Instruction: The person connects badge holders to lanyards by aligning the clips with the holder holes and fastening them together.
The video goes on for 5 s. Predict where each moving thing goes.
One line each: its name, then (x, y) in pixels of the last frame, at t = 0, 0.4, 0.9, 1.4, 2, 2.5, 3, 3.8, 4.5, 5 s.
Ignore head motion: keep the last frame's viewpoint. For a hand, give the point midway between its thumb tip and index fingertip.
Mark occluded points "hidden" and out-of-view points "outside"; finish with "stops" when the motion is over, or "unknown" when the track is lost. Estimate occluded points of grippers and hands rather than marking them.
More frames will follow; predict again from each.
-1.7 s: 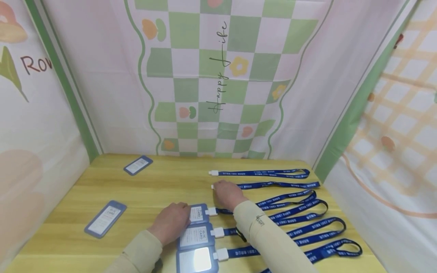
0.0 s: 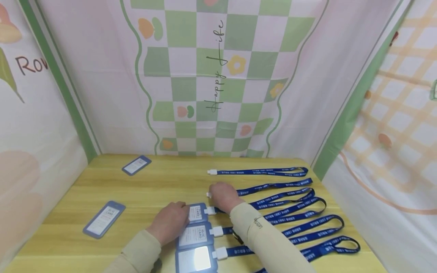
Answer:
blue badge holder: (104, 219) (104, 219) (104, 219) (104, 219) (106, 218) (108, 217) (111, 216) (122, 213) (129, 211) (134, 209)
left hand: (198, 214) (197, 214) (187, 212) (167, 211) (137, 211) (124, 222) (123, 226) (129, 222) (136, 218) (142, 216)

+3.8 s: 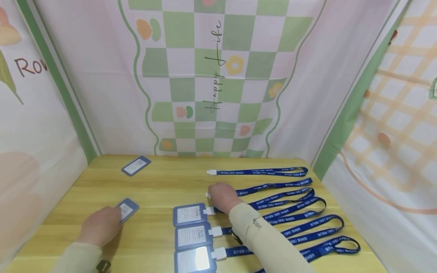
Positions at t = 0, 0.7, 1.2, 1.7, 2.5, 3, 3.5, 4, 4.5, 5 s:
blue badge holder: (121, 214) (128, 211) (133, 210) (140, 208) (153, 205) (160, 202) (167, 200) (174, 198) (178, 198) (181, 197)
left hand: (128, 222) (135, 219) (141, 217) (147, 215) (159, 212) (167, 208) (173, 206) (178, 204) (184, 203) (187, 201)

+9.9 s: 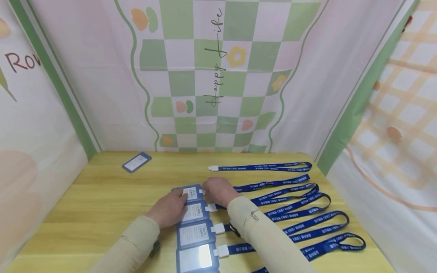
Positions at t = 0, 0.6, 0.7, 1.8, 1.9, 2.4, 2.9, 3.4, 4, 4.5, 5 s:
right hand: (213, 193) (214, 193) (214, 193) (218, 192) (218, 192) (218, 192) (216, 186) (219, 175) (218, 170) stops

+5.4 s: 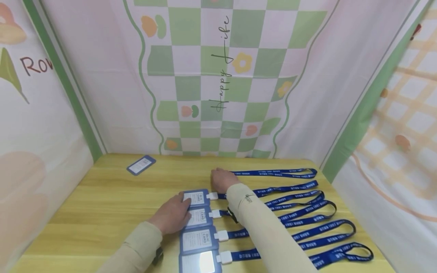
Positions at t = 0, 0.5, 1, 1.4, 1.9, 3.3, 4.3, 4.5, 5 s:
right hand: (223, 176) (222, 177) (223, 179) (223, 182) (225, 184) stops

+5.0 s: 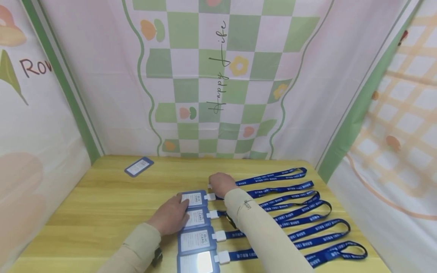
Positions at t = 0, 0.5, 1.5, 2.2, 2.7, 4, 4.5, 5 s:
left hand: (197, 208) (198, 207) (195, 204) (173, 192) (162, 188) (148, 176) stops

